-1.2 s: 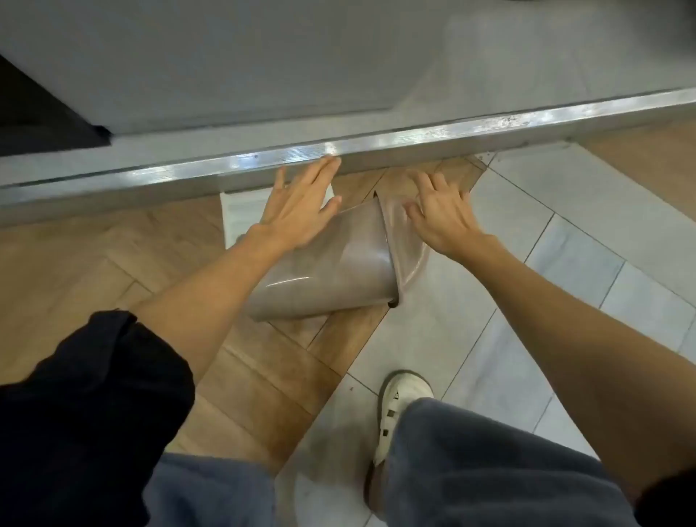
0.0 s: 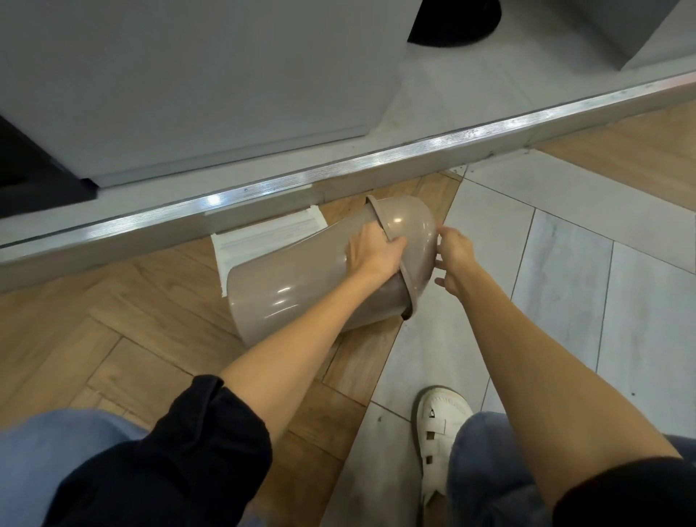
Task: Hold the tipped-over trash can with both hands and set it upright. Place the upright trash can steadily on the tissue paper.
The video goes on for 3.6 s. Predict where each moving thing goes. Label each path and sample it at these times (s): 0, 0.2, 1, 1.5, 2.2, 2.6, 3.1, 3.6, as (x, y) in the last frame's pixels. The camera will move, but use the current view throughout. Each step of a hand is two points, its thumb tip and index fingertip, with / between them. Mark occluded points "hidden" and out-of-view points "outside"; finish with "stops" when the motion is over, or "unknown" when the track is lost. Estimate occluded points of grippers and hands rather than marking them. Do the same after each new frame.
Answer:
beige trash can with white swing lid: (332, 272) (327, 271) (288, 276) (275, 287) (248, 236) (247, 202) (245, 189) (246, 186)
left hand: (398, 238)/(393, 247) (370, 235)/(361, 242) (214, 281)/(191, 289) (191, 277)/(195, 270) (163, 193)/(179, 202) (165, 151)/(194, 170) (155, 128)/(179, 152) (158, 131)/(185, 149)
right hand: (442, 236)/(429, 241) (433, 226)/(427, 234) (335, 186)/(334, 199) (326, 206)/(338, 188) (281, 161)/(291, 166) (271, 125)/(288, 130) (265, 114)/(281, 114) (265, 114)/(285, 115)

